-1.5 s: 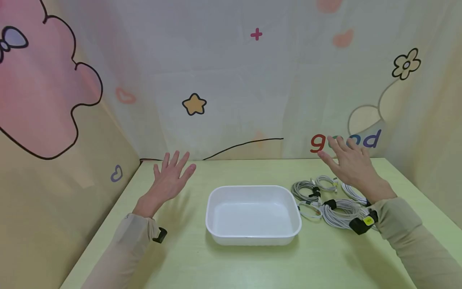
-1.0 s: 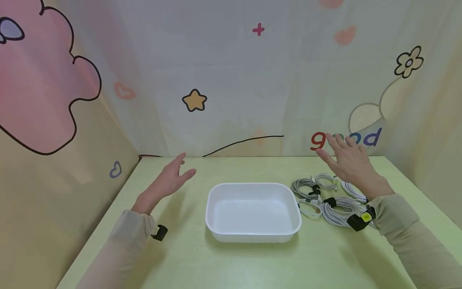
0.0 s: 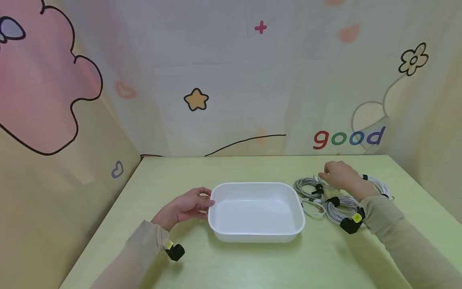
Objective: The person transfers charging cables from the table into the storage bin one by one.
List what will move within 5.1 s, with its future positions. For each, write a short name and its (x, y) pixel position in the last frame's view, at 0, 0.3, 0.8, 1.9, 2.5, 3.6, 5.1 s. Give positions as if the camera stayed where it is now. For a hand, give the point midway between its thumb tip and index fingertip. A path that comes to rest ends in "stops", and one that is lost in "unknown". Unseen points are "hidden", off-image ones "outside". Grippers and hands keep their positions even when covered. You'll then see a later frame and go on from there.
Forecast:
gray coiled cable with black strap: (308, 188) (308, 188) (308, 187) (296, 174) (272, 177) (238, 201) (231, 215)
right hand: (319, 174) (317, 185) (315, 185) (305, 176) (281, 177) (248, 194) (333, 178)

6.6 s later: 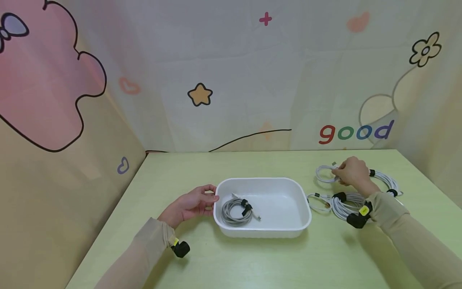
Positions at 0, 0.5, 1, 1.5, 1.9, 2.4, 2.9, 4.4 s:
small white cable coil with yellow tie: (328, 173) (316, 169) (301, 169) (287, 176) (278, 185) (267, 207) stops
short thin white cable loop: (318, 202) (318, 202) (318, 202) (318, 202) (318, 202) (318, 202) (318, 202) (321, 186)
right hand: (330, 172) (319, 167) (306, 166) (292, 172) (284, 179) (277, 185) (309, 179) (314, 178)

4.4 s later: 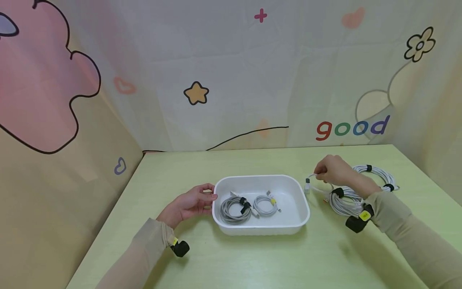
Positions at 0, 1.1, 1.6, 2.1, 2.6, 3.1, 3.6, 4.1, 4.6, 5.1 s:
short thin white cable loop: (319, 183) (295, 190) (288, 200) (286, 216) stops
thick white cable coil with one black strap: (349, 202) (349, 202) (349, 202) (349, 202) (349, 202) (354, 202) (354, 203) (343, 202) (335, 196) (329, 186)
right hand: (312, 175) (287, 182) (281, 190) (281, 189) (323, 178) (335, 188) (336, 188) (334, 187) (329, 182) (324, 174)

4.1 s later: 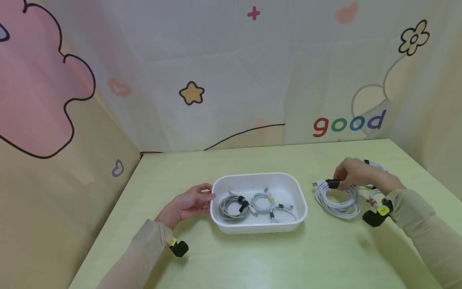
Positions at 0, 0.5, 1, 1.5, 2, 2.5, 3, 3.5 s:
thick white cable coil with one black strap: (337, 198) (330, 192) (324, 183) (306, 182) (287, 187) (277, 192) (274, 194) (272, 199)
right hand: (331, 183) (327, 179) (321, 170) (303, 169) (287, 172) (278, 176) (276, 178) (294, 162)

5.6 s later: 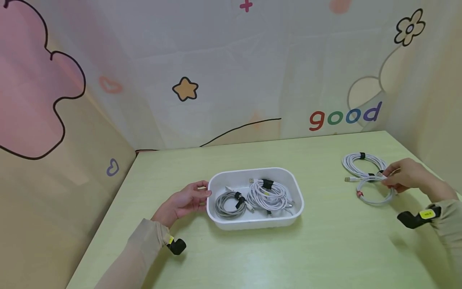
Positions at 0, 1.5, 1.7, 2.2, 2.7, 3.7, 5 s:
small white cable coil with red tie: (375, 190) (322, 172) (316, 171) (300, 170) (280, 172) (244, 194) (237, 208)
right hand: (374, 178) (322, 164) (315, 162) (301, 162) (282, 163) (248, 179) (360, 161)

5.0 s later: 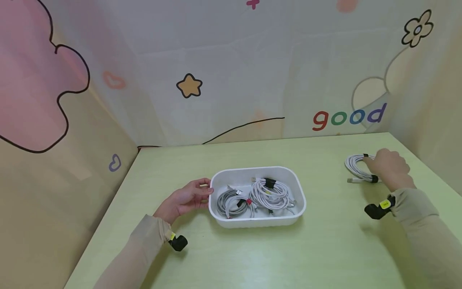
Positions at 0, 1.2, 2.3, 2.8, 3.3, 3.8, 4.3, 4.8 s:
white cable coil with three black straps: (365, 167) (364, 173) (353, 165) (340, 162) (328, 159) (314, 158) (298, 160) (281, 166)
right hand: (363, 162) (376, 174) (362, 161) (350, 156) (338, 152) (323, 150) (308, 151) (292, 155)

